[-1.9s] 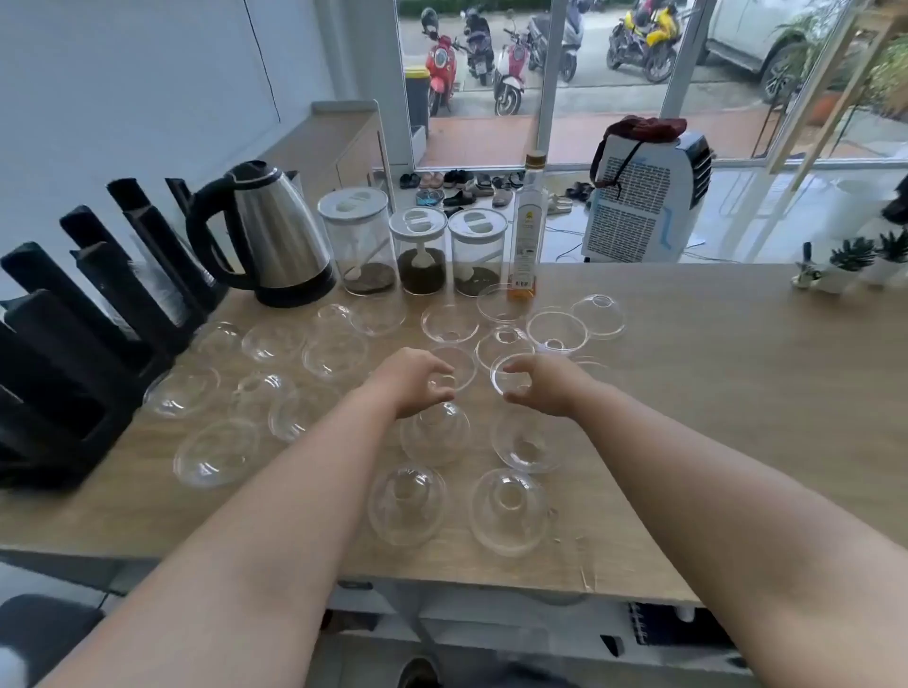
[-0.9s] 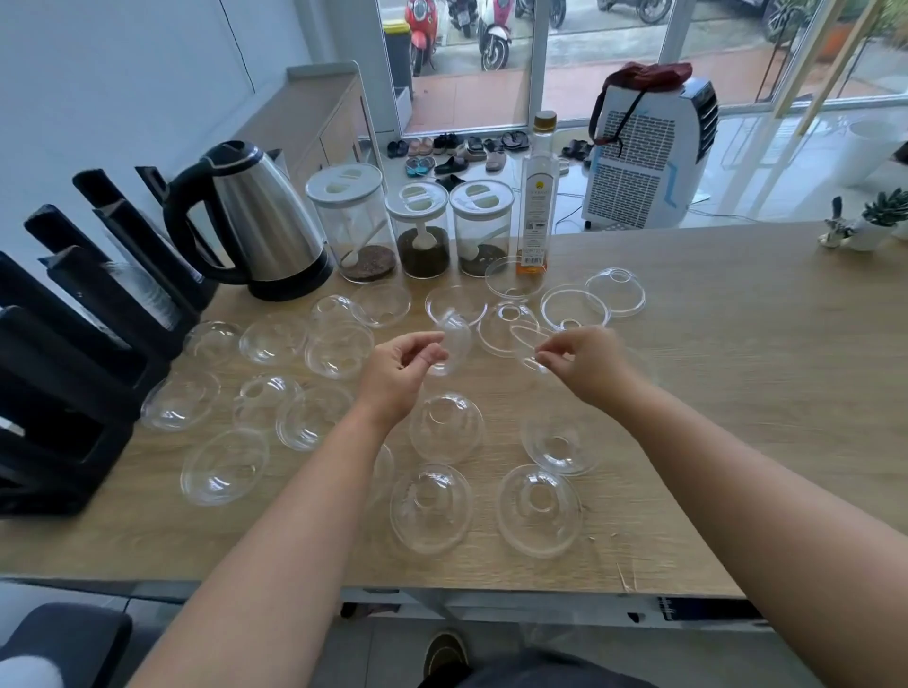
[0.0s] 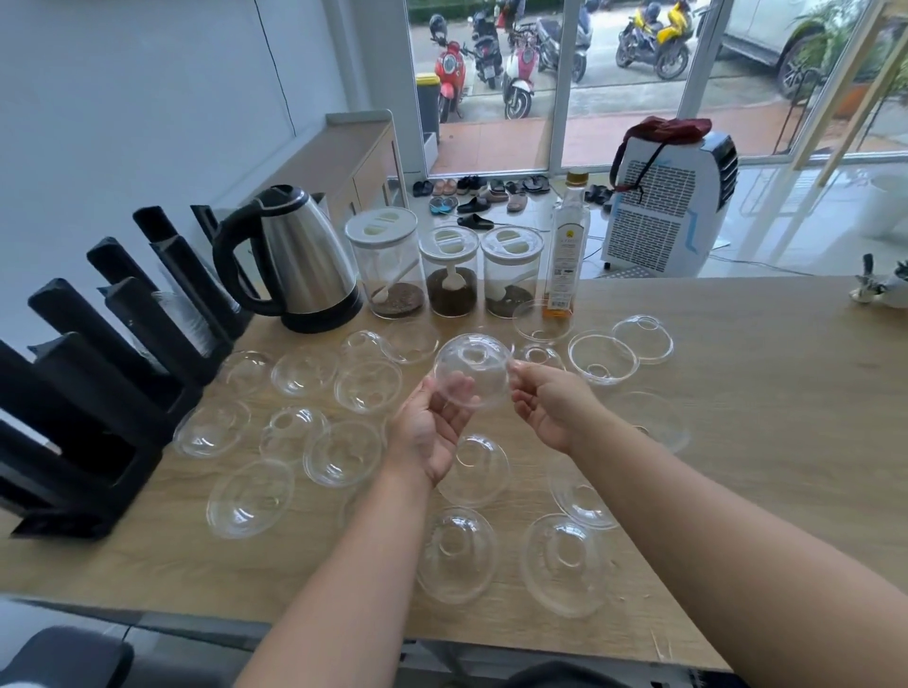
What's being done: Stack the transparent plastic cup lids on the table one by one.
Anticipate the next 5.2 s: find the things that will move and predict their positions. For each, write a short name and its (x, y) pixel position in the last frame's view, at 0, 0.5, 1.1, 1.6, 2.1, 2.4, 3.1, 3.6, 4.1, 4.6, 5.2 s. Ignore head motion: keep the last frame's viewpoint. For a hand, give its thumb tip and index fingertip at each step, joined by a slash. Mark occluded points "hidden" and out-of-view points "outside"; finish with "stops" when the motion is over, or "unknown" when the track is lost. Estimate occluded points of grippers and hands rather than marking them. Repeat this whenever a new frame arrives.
clear plastic dome lid: (471, 373) (470, 382) (463, 386) (432, 382) (484, 386) (476, 434) (484, 441) hidden hidden hidden hidden
clear plastic dome lid: (474, 367) (472, 378) (463, 381) (432, 379) (485, 383) (477, 431) (485, 438) (485, 437) (485, 437) hidden hidden
clear plastic dome lid: (412, 430) (412, 430) (412, 430) (412, 430) (412, 430) (412, 430) (412, 430) (412, 430) (418, 432) (489, 426) (481, 430)
clear plastic dome lid: (583, 492) (583, 492) (583, 492) (583, 492) (583, 492) (583, 492) (583, 492) (583, 492) (591, 472) (591, 380) (502, 402)
left hand: (434, 376)/(453, 370) (428, 377)/(451, 374) (479, 431)/(439, 359) (438, 427)/(420, 359) (481, 423)/(470, 348) (461, 471)/(462, 392) (467, 471)/(460, 407) (420, 446)/(417, 407) (420, 456)/(426, 411) (491, 446)/(504, 396) (484, 458)/(453, 377)
right hand: (509, 366)/(504, 369) (509, 378)/(511, 369) (499, 381)/(497, 365) (467, 382)/(466, 366) (516, 403)/(513, 387) (518, 446)/(511, 428) (494, 420)/(497, 406) (539, 469)/(543, 421) (548, 487)/(553, 419) (568, 358)/(593, 334) (483, 431)/(520, 378)

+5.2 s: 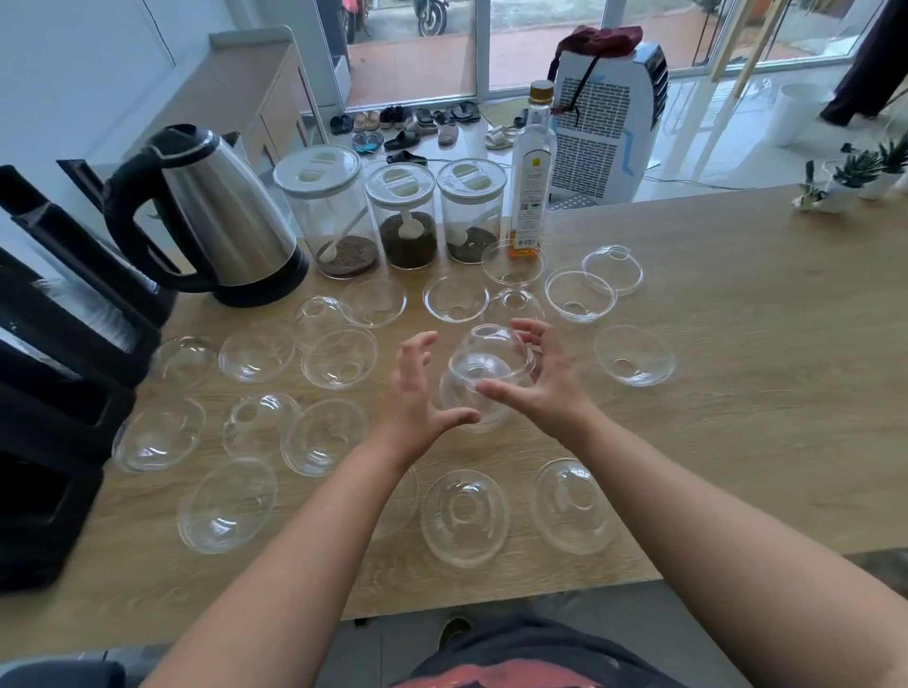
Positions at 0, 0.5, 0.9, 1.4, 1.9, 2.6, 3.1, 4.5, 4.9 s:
clear plastic dome lid: (495, 357) (490, 388) (491, 387) hidden hidden hidden hidden hidden hidden
clear plastic dome lid: (465, 518) (465, 518) (473, 510) (496, 383) (500, 377) hidden hidden hidden hidden
clear plastic dome lid: (575, 505) (575, 505) (575, 505) (574, 491) (568, 377) (492, 378) (492, 376) hidden hidden
clear plastic dome lid: (393, 499) (393, 499) (393, 499) (393, 499) (393, 499) (393, 499) (375, 489) (498, 377) hidden
clear plastic dome lid: (634, 355) (634, 355) (634, 355) (634, 355) (634, 355) (634, 355) (634, 355) (501, 356) (494, 375)
left hand: (482, 418)/(435, 337) (487, 541)/(479, 460) (486, 559)/(495, 461) (515, 417)/(496, 336) (520, 417)/(500, 328) (437, 525)/(409, 413) (410, 539)/(409, 436) (509, 423)/(457, 301) (486, 414)/(446, 308)
right hand: (479, 391)/(509, 329) (488, 431)/(496, 354) (565, 511)/(540, 417) (576, 528)/(548, 454) (559, 416)/(547, 343) (485, 398)/(472, 337) (535, 347)/(540, 309) (542, 353)/(528, 344) (528, 362)/(527, 352)

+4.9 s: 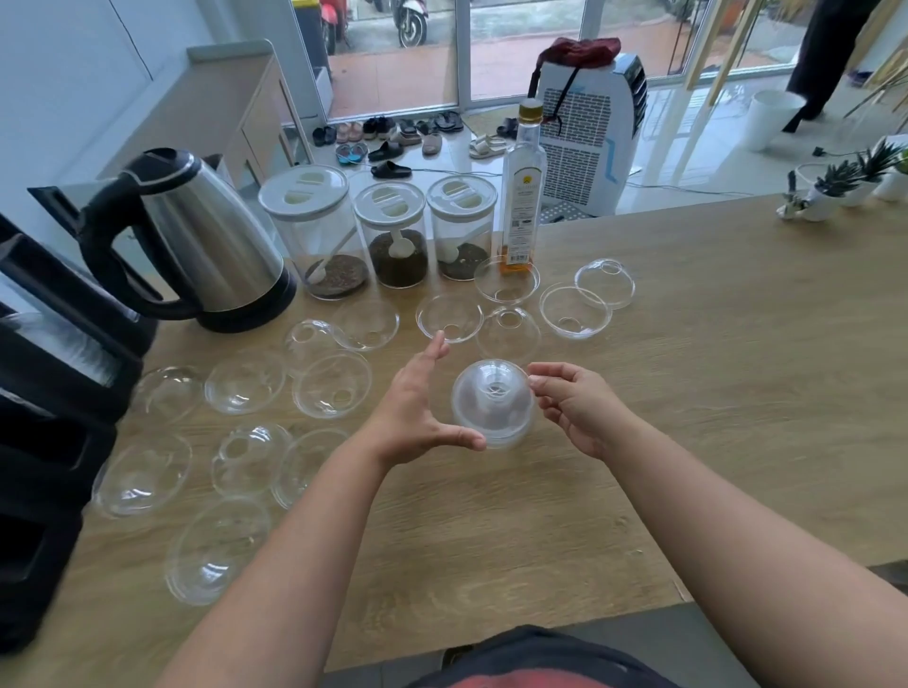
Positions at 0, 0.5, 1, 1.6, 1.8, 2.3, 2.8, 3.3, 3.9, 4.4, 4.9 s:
clear plastic dome lid: (448, 316) (448, 316) (449, 325) (420, 306) (389, 296) (456, 332) (488, 382) stops
clear plastic dome lid: (575, 312) (575, 312) (573, 310) (518, 320) (499, 369) (491, 393) hidden hidden hidden hidden hidden
clear plastic dome lid: (508, 335) (508, 335) (508, 335) (508, 335) (508, 335) (508, 335) (508, 335) (508, 335) (508, 335) (508, 335) (539, 350)
left hand: (488, 443)/(441, 331) (446, 350)/(451, 320) (439, 351)/(442, 346) (402, 323)/(397, 309) (372, 319)/(369, 311) (430, 364)/(426, 345) (456, 402)/(444, 378) (453, 387)/(452, 381) (458, 385)/(463, 365) (439, 349)/(445, 333) (482, 311)/(497, 289)
right hand: (527, 383)/(525, 373) (558, 333)/(566, 314) (573, 325)/(573, 328) (561, 315)/(553, 297) (538, 362)/(526, 345) (528, 377)/(521, 364) (530, 348)/(518, 348) (500, 366)/(510, 355) (510, 352)/(511, 355) (526, 329)/(517, 311) (540, 363)/(540, 335)

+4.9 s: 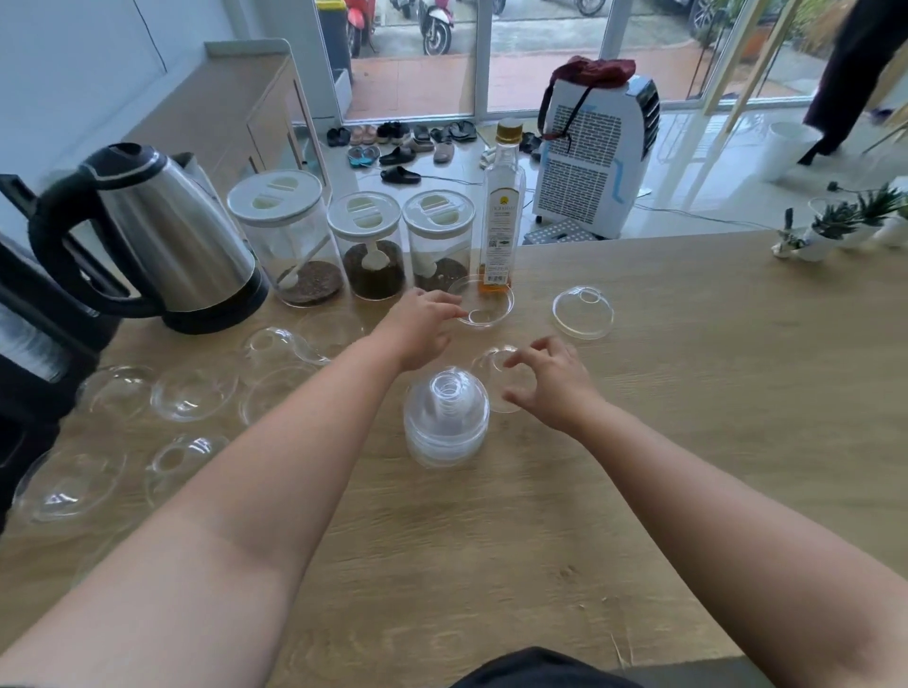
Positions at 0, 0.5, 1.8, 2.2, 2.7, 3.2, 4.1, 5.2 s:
clear plastic dome lid: (505, 377) (497, 340) hidden hidden hidden hidden hidden hidden
clear plastic dome lid: (481, 302) (461, 315) (443, 391) (442, 396) (442, 399) (442, 399) hidden hidden
clear plastic dome lid: (583, 312) (583, 312) (583, 312) (583, 312) (583, 312) (547, 318) (437, 416) hidden
clear plastic dome lid: (246, 498) (246, 498) (246, 498) (246, 498) (246, 498) (252, 492) (321, 382) (442, 406)
left hand: (448, 333)/(466, 311) (446, 349)/(454, 331) (407, 400)/(404, 373) (401, 406)/(400, 382) (327, 450)/(315, 420) (313, 508)/(281, 467) (287, 399)/(285, 361) (398, 420)/(386, 401)
right hand: (502, 392)/(506, 362) (495, 379)/(516, 363) (448, 429)/(453, 345) (449, 429)/(454, 344) (564, 326)/(588, 298) (528, 331)/(557, 315) (428, 433)/(429, 300) (439, 433)/(434, 350)

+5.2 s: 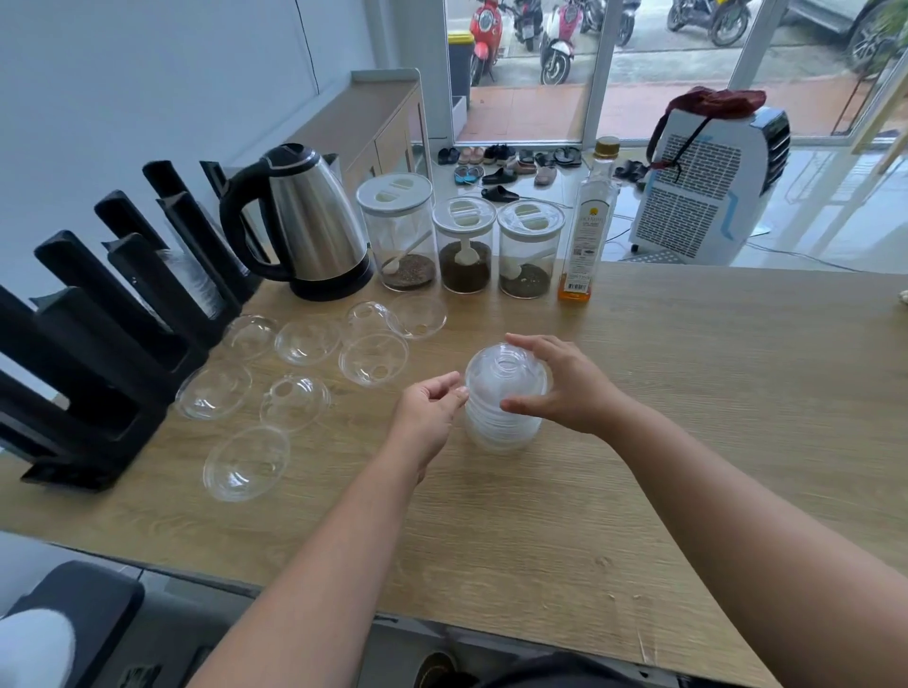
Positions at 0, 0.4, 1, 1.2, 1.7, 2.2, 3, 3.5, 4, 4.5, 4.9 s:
clear plastic dome lid: (245, 464) (245, 464) (245, 464) (232, 459) (302, 367) (411, 311) (491, 337) (492, 354) (501, 368) (498, 366) (482, 371)
clear plastic dome lid: (373, 357) (373, 357) (373, 357) (372, 359) (378, 324) (516, 330) (508, 368) hidden hidden hidden hidden
left hand: (466, 389)/(458, 373) (375, 404)/(370, 387) (280, 482)/(271, 460) (261, 470)/(266, 455) (312, 373)/(298, 340) (376, 327)/(390, 307) (446, 336)/(458, 323) (454, 346)/(463, 333) (479, 352)/(477, 338) (479, 355)/(467, 333) (366, 377)/(361, 355)
right hand: (500, 404)/(506, 333) (477, 394)/(478, 318) (361, 392)/(359, 365) (374, 383)/(366, 374) (388, 328)/(385, 322) (549, 335)/(540, 328) (533, 344)/(541, 345) (522, 329)/(525, 333) (521, 345)/(526, 346) (521, 328)/(526, 335) (423, 298)/(428, 281)

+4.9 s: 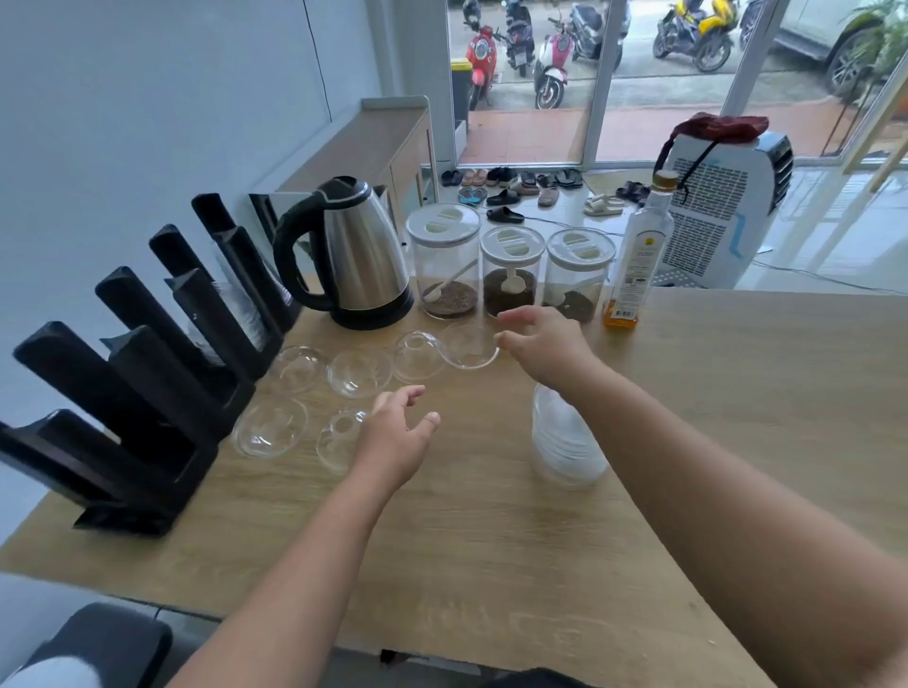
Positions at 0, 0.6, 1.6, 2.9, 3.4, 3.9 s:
clear plastic dome lid: (343, 440) (356, 443) (569, 365) hidden hidden hidden
clear plastic dome lid: (468, 345) (465, 348) (641, 290) (575, 387) (579, 399) (575, 406)
left hand: (433, 412)/(424, 389) (382, 455)/(357, 408) (585, 410)/(562, 327) (598, 426)/(562, 346) (598, 425)/(567, 358) (591, 437)/(555, 364)
right hand: (497, 333)/(496, 314) (467, 375)/(449, 359) (668, 296)/(673, 279) (622, 367)/(616, 358) (620, 377)/(592, 376) (617, 378)/(583, 375)

